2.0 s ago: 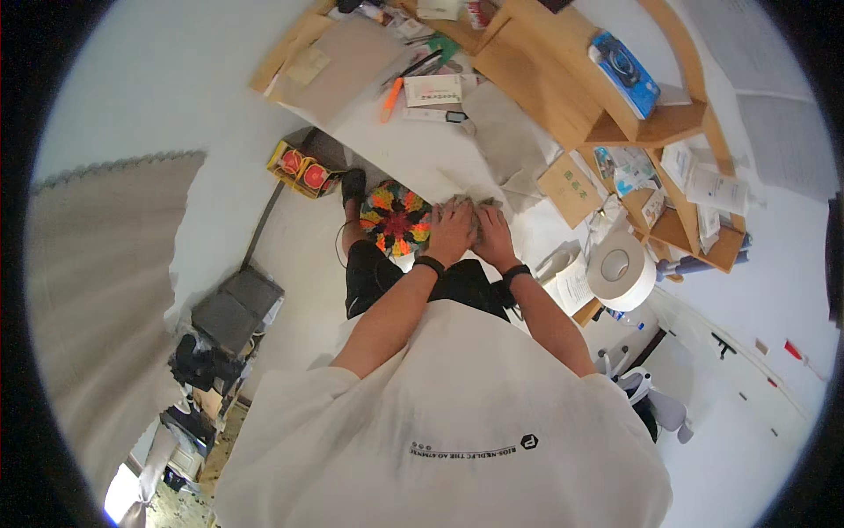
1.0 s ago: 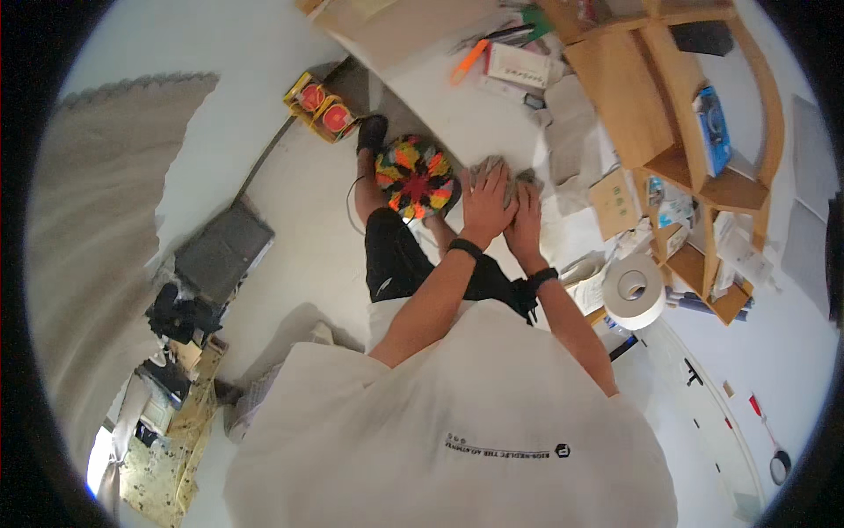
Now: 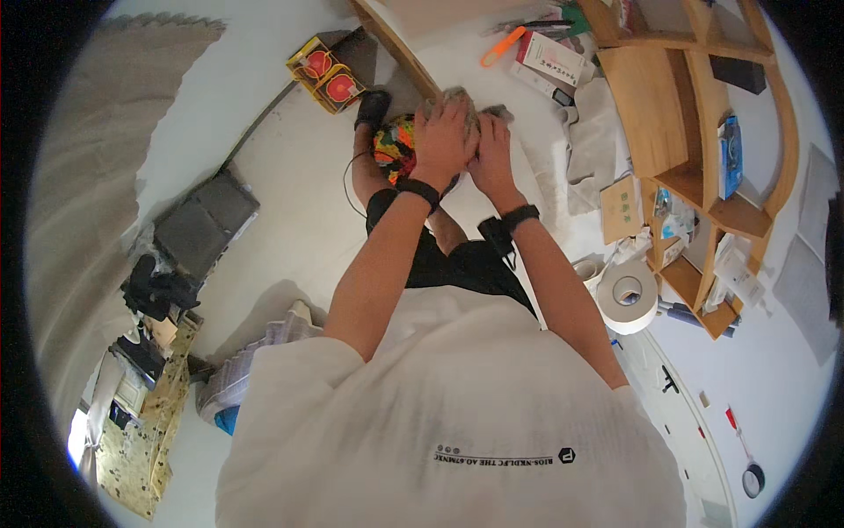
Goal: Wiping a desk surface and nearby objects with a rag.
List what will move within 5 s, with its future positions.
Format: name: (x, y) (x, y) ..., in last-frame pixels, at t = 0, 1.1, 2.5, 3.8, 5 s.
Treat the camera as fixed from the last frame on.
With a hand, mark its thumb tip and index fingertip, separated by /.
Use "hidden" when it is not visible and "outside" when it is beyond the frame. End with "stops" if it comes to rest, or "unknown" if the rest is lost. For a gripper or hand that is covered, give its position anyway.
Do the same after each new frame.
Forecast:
gray-brown cleaning rag: (468, 110) (474, 123) (496, 154) (760, 181) (761, 195)
left hand: (476, 131)/(466, 100) (474, 136)/(469, 107) (491, 154)/(476, 136) (763, 244)/(769, 229) (751, 219)/(761, 205)
right hand: (465, 147)/(480, 115) (467, 154)/(480, 119) (512, 162)/(524, 142) (733, 163)/(742, 173) (749, 184)/(752, 192)

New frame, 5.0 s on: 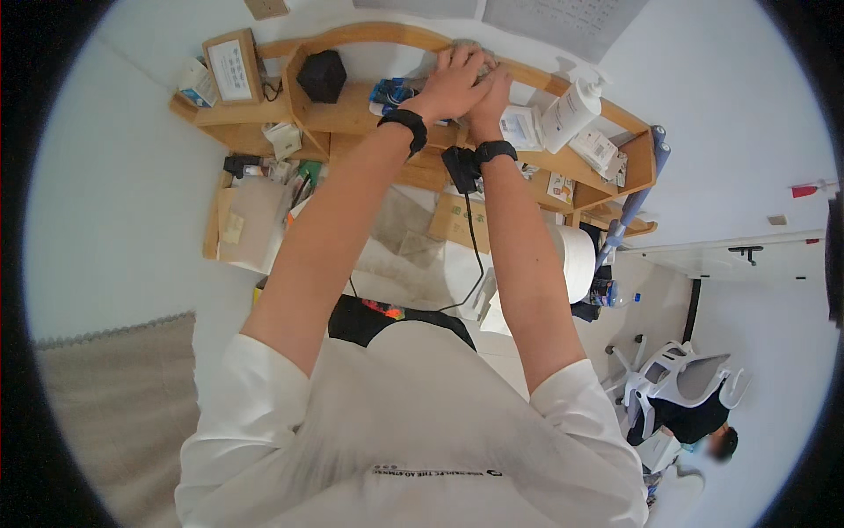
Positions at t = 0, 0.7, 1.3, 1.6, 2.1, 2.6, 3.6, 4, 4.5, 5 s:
gray-brown cleaning rag: (477, 58) (475, 59) (469, 70) (470, 85) (469, 40) (453, 55) (455, 55) (453, 52) (452, 57) (447, 63)
left hand: (490, 84)/(487, 61) (478, 84)/(487, 73) (466, 104)/(477, 94) (460, 115)/(472, 106) (474, 65)/(483, 49) (496, 89)/(489, 52) (484, 77)/(474, 54) (476, 82)/(472, 56) (471, 93)/(466, 70) (470, 101)/(465, 72)
right hand: (466, 71)/(484, 66) (473, 79)/(491, 70) (472, 94)/(494, 77) (475, 100)/(494, 88) (473, 64)/(499, 37) (470, 69)/(488, 58) (476, 57)/(491, 50) (481, 55)/(494, 37) (467, 66)/(495, 46) (468, 64)/(492, 50)

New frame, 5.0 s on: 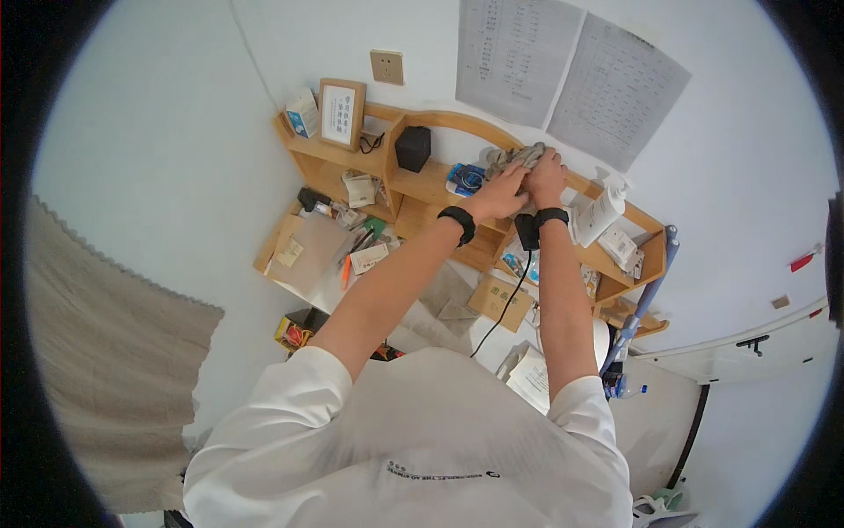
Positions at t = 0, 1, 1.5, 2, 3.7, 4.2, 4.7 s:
gray-brown cleaning rag: (512, 161) (511, 164) (515, 170) (487, 218) (381, 339) (446, 357) (358, 312)
left hand: (525, 195)/(525, 170) (525, 205)/(524, 172) (509, 221)/(510, 193) (466, 252)/(460, 235) (397, 339)/(375, 330) (441, 372)/(431, 348) (358, 330)/(352, 309)
right hand: (526, 165)/(547, 155) (526, 169)/(544, 157) (520, 174)/(549, 146) (486, 211)/(530, 181) (395, 349)/(397, 348) (449, 367)/(443, 372) (362, 324)/(372, 313)

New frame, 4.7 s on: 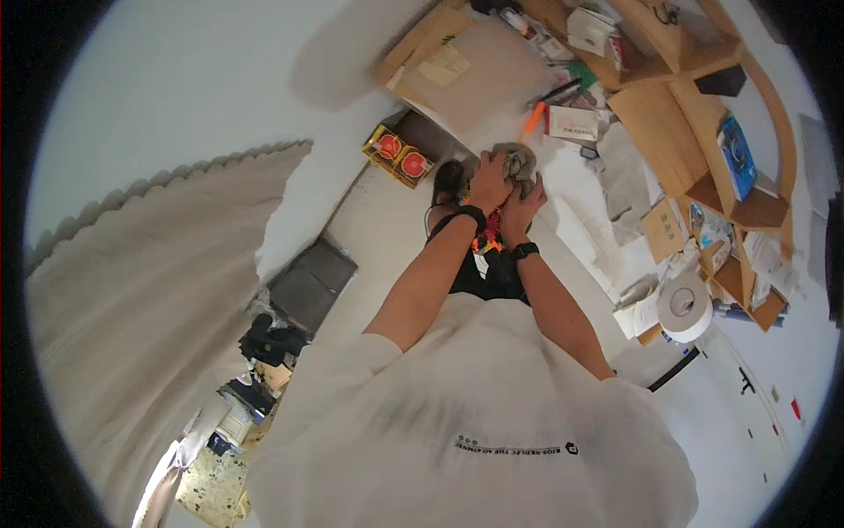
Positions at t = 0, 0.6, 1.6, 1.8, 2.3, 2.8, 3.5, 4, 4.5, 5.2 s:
gray-brown cleaning rag: (514, 164) (506, 167) (568, 280) (558, 309) (599, 352) (640, 338) (631, 329) (640, 341) (630, 318) (631, 265)
clear plastic bottle with blue cap: (674, 332) (674, 332) (674, 332) (674, 332) (674, 332) (674, 332) (674, 332) (664, 310) (676, 336) (678, 371)
left hand: (507, 185)/(503, 155) (503, 184)/(495, 158) (561, 278)/(562, 260) (556, 303)/(556, 286) (598, 349)/(597, 327) (636, 343)/(638, 320) (625, 331)/(617, 315) (633, 339)/(629, 325) (620, 318)/(614, 302) (649, 327)/(647, 292)
right hand: (520, 185)/(534, 174) (507, 210)/(520, 176) (559, 291)/(567, 281) (561, 319)/(567, 305) (597, 369)/(605, 336) (633, 345)/(649, 325) (629, 341)/(635, 319) (669, 322)/(677, 315) (675, 335)/(681, 330) (677, 370)/(684, 369)

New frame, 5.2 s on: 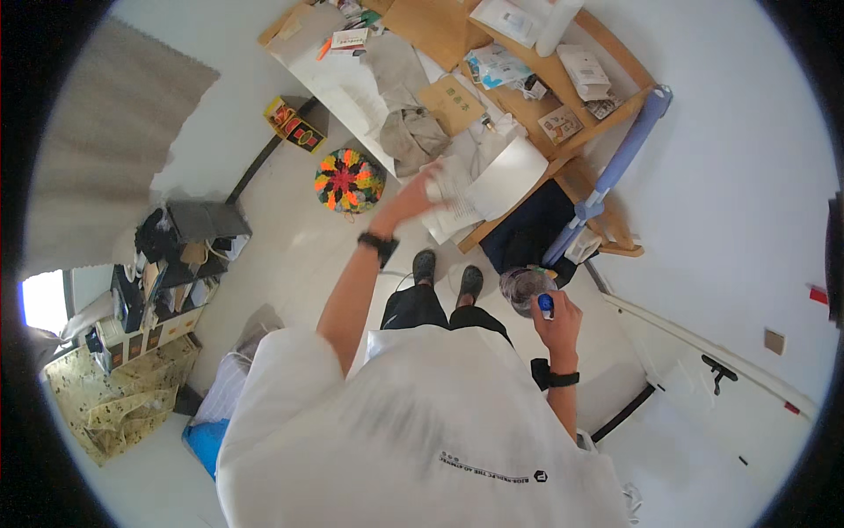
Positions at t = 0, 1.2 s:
clear plastic bottle with blue cap: (530, 290) (411, 295)
left hand: (448, 208)/(439, 166) (423, 269)/(376, 230)
right hand: (535, 299)/(548, 297) (466, 340)/(500, 358)

